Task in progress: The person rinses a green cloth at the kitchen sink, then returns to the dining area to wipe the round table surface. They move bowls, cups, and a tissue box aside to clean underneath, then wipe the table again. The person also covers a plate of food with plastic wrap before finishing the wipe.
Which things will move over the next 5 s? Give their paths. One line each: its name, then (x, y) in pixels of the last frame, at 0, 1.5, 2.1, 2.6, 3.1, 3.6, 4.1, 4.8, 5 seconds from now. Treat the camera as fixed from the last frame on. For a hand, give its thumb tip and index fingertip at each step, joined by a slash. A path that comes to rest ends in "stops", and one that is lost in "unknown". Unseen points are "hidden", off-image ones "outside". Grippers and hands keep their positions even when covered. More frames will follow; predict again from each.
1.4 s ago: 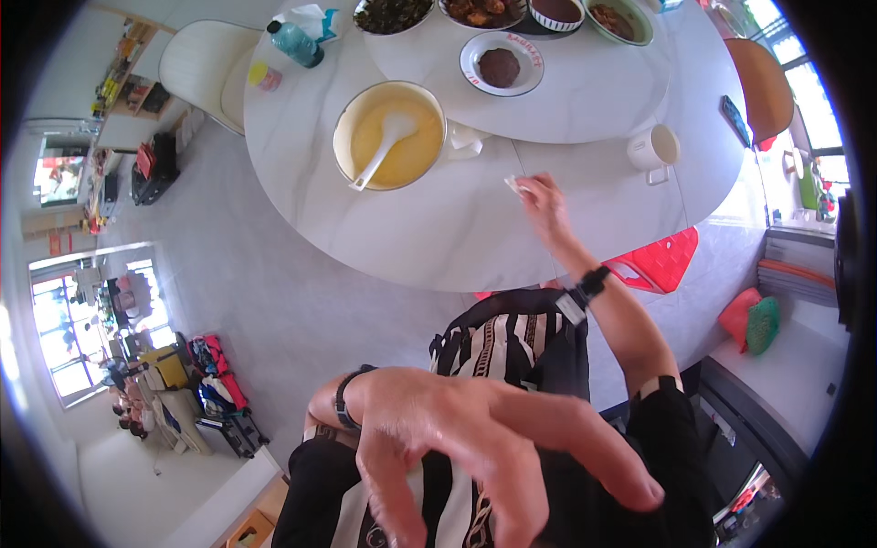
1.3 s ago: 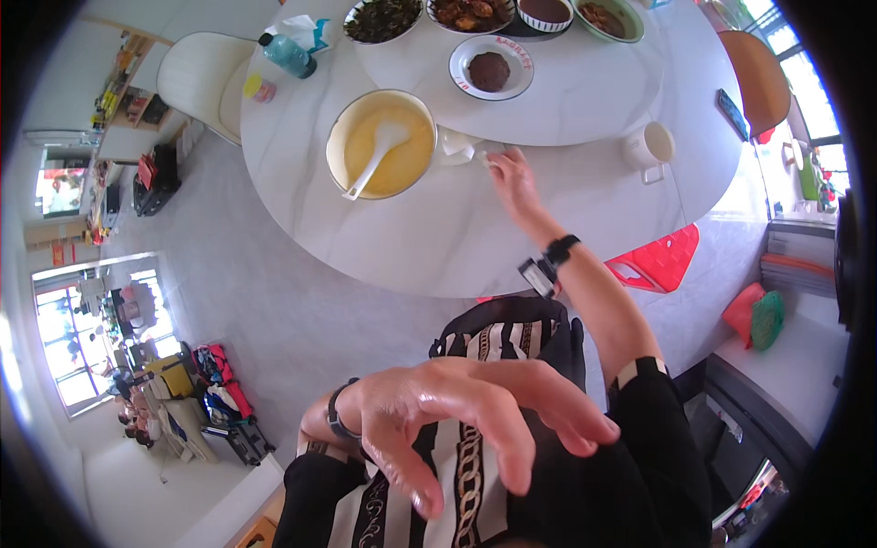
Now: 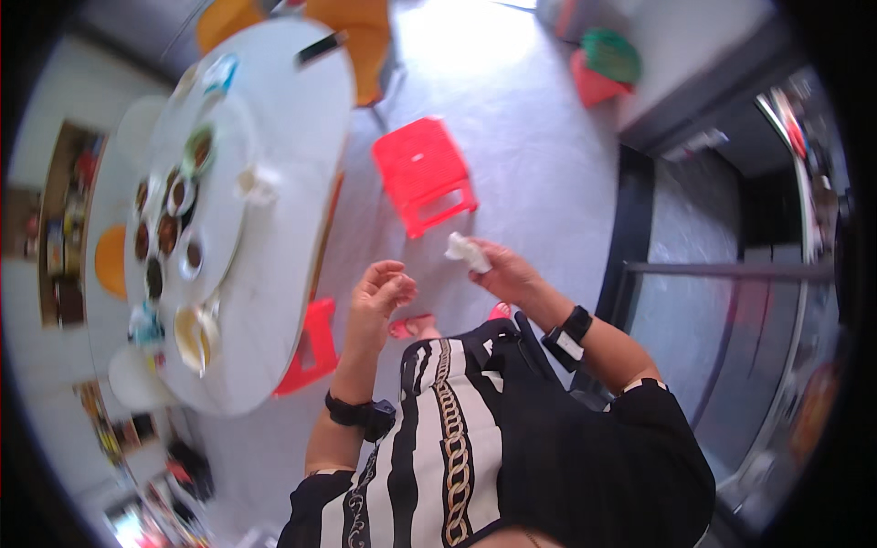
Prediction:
crumpled white tissue: (466, 252) (735, 179) (734, 148) hidden hidden hidden hidden hidden hidden
green cloth: hidden hidden (730, 63) (730, 63) (722, 58) (743, 55) (762, 62) (756, 67) (753, 67)
left hand: (397, 280)/(400, 268) (736, 182)/(731, 180) (733, 149)/(730, 146) (712, 103)/(709, 99) (719, 64)/(714, 57) (732, 40)/(732, 43) (755, 55)/(752, 56) (749, 61)/(747, 63) (750, 61)/(747, 61)
right hand: (480, 244)/(462, 238) (730, 215)/(727, 212) (749, 220)/(746, 219) (769, 222)/(767, 222) (770, 172)/(767, 171) (774, 111)/(771, 110) (754, 60)/(750, 55) (741, 53)/(738, 51) (748, 64)/(743, 62)

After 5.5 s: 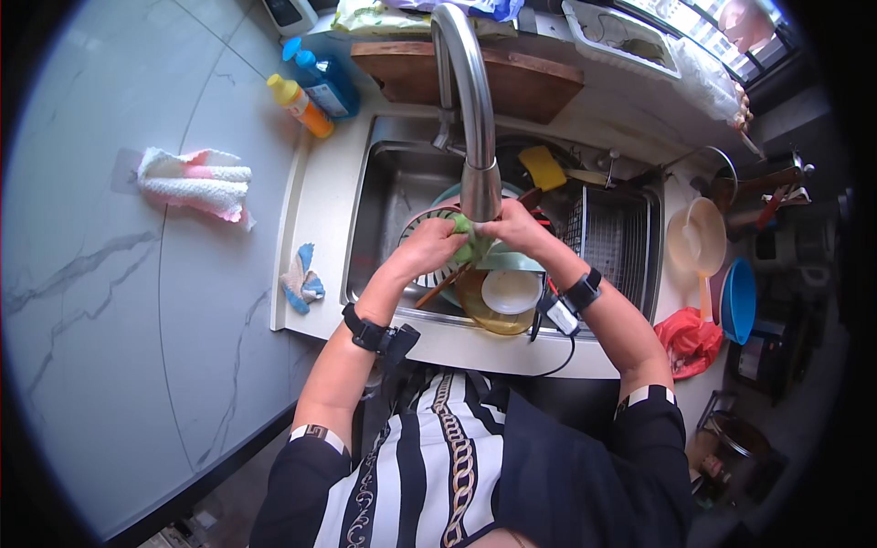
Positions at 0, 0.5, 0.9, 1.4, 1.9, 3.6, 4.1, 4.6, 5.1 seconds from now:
green cloth: (469, 238) (467, 245) (441, 224) (443, 239) (452, 230) (467, 245) (453, 245) (465, 235) (449, 243)
left hand: (459, 232)/(465, 229) (467, 216)/(471, 211) (428, 204)/(432, 205) (441, 223)/(461, 230) (453, 209)/(471, 210) (474, 247)/(484, 239) (462, 231)/(468, 245) (468, 241)/(459, 235) (447, 222)/(449, 239)
right hand: (478, 230)/(469, 213) (484, 223)/(474, 206) (457, 230)/(455, 214) (425, 246)/(430, 237) (440, 223)/(449, 220) (467, 145)/(473, 155) (462, 223)/(456, 214) (459, 218)/(460, 216) (449, 222)/(447, 216)

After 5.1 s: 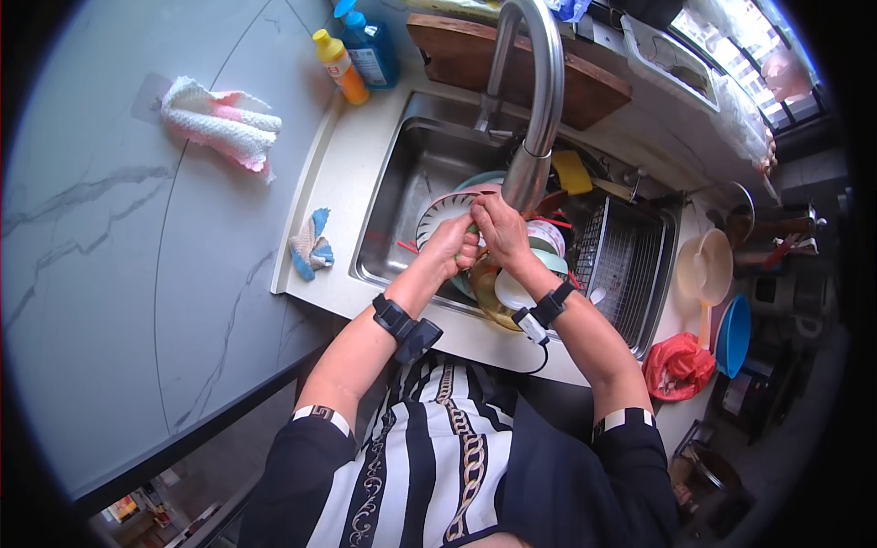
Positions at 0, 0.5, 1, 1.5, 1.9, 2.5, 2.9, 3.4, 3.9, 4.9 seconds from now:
green cloth: (474, 229) (480, 219) (481, 219) (475, 224) (470, 228) (464, 234) (476, 232) (459, 245) (409, 358) (325, 443)
left hand: (472, 208)/(472, 226) (477, 216)/(471, 218) (464, 208)/(460, 233) (469, 208)/(466, 218) (468, 209)/(460, 227) (460, 209)/(460, 229) (478, 227)/(472, 232) (407, 218)/(417, 221) (445, 364)/(484, 356) (293, 412)/(302, 404)
right hand: (477, 208)/(475, 202) (479, 196)/(475, 202) (470, 212)/(472, 196) (475, 198)/(474, 206) (471, 219)/(473, 226) (465, 216)/(470, 219) (490, 214)/(490, 211) (495, 249)/(486, 228) (464, 333)/(455, 338) (270, 422)/(263, 429)

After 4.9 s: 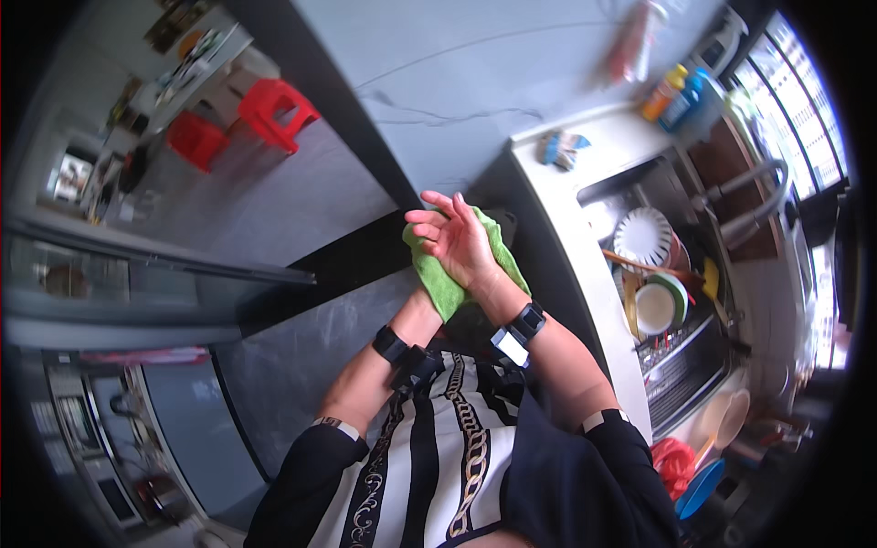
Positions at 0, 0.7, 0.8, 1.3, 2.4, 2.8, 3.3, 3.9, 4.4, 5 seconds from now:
green cloth: (452, 267) (267, 227) (241, 225) (234, 164) (193, 106) (216, 67) (231, 46) (231, 40) (206, 65) (234, 35)
white mug: hidden (201, 66) (201, 66) (201, 66) (201, 66) (201, 66) (201, 66) (194, 68) (175, 70) (192, 58)
left hand: (444, 219)/(466, 220) (257, 217)/(271, 208) (228, 208)/(241, 202) (222, 173)/(233, 165) (188, 94)/(191, 93) (181, 100)/(184, 100) (202, 76)/(201, 80) (192, 80)/(194, 81) (174, 81)/(176, 81) (192, 67)/(194, 68)
right hand: (455, 194)/(423, 196) (256, 223)/(267, 233) (247, 204)/(253, 212) (235, 130)/(236, 137) (208, 106)/(206, 110) (214, 66)/(214, 68) (228, 49)/(231, 46) (227, 51)/(227, 46) (199, 75)/(197, 74) (234, 41)/(232, 40)

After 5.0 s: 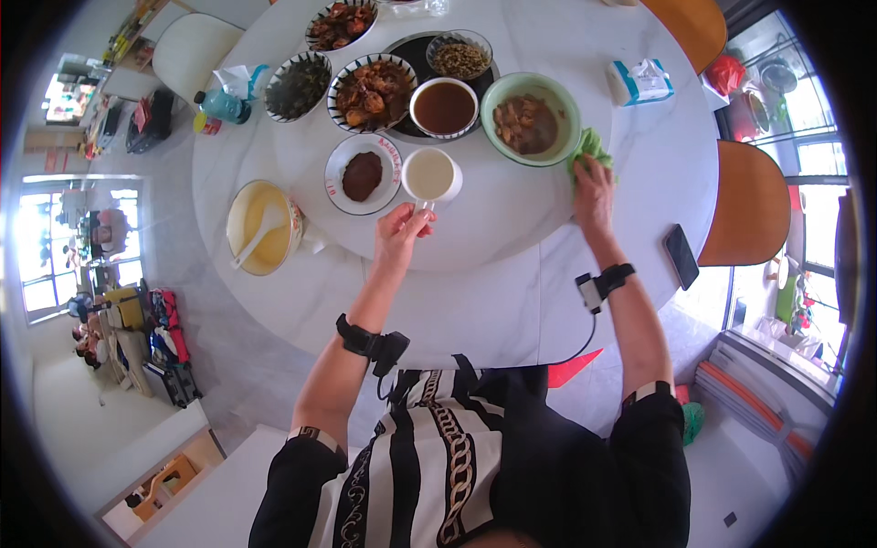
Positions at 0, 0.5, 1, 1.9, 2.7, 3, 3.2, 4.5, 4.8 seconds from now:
green cloth: (589, 153) (544, 248) (626, 182) (596, 256) (608, 286) (620, 280) (578, 248) (656, 195) (653, 187)
left hand: (422, 213)/(428, 216) (412, 203)/(419, 203) (416, 269)/(417, 272) (495, 282)/(494, 285) (509, 288)/(506, 286) (520, 291)/(526, 283) (533, 290)/(550, 270) (531, 295)/(551, 270) (529, 297)/(550, 272)
right hand: (582, 183)/(574, 163) (550, 266)/(545, 256) (593, 182)/(601, 160) (564, 258)/(581, 237) (600, 280)/(606, 271) (613, 276)/(617, 268) (587, 243)/(589, 234) (639, 192)/(663, 183) (649, 185)/(666, 174)

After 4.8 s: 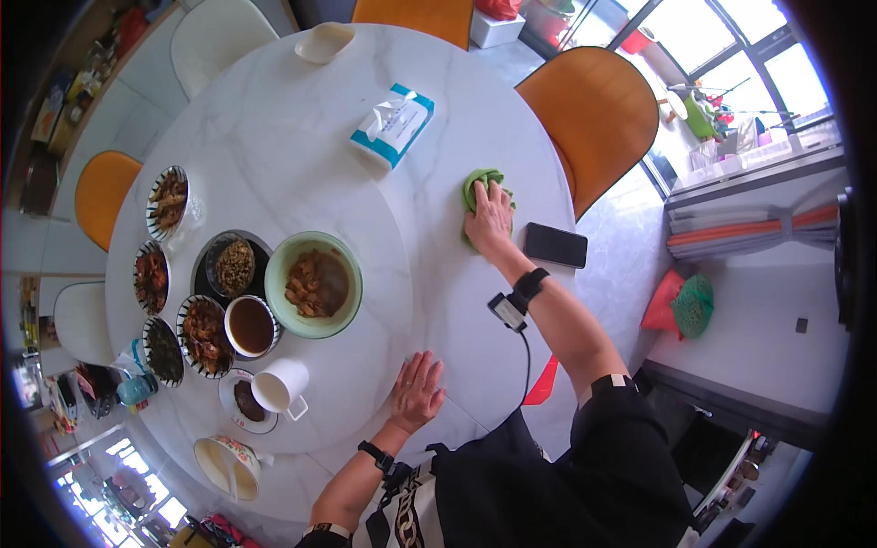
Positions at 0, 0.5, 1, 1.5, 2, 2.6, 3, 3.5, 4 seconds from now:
green cloth: (485, 200) (477, 132) (439, 240) (473, 158) (464, 163) (461, 183) (476, 140) (451, 266) (397, 411)
right hand: (480, 203)/(489, 177) (446, 147)/(459, 121) (421, 269)/(406, 245) (457, 171)/(452, 151) (467, 174)/(456, 159) (463, 173)/(455, 164) (457, 151)/(460, 129) (423, 291)/(418, 260) (372, 433)/(367, 408)

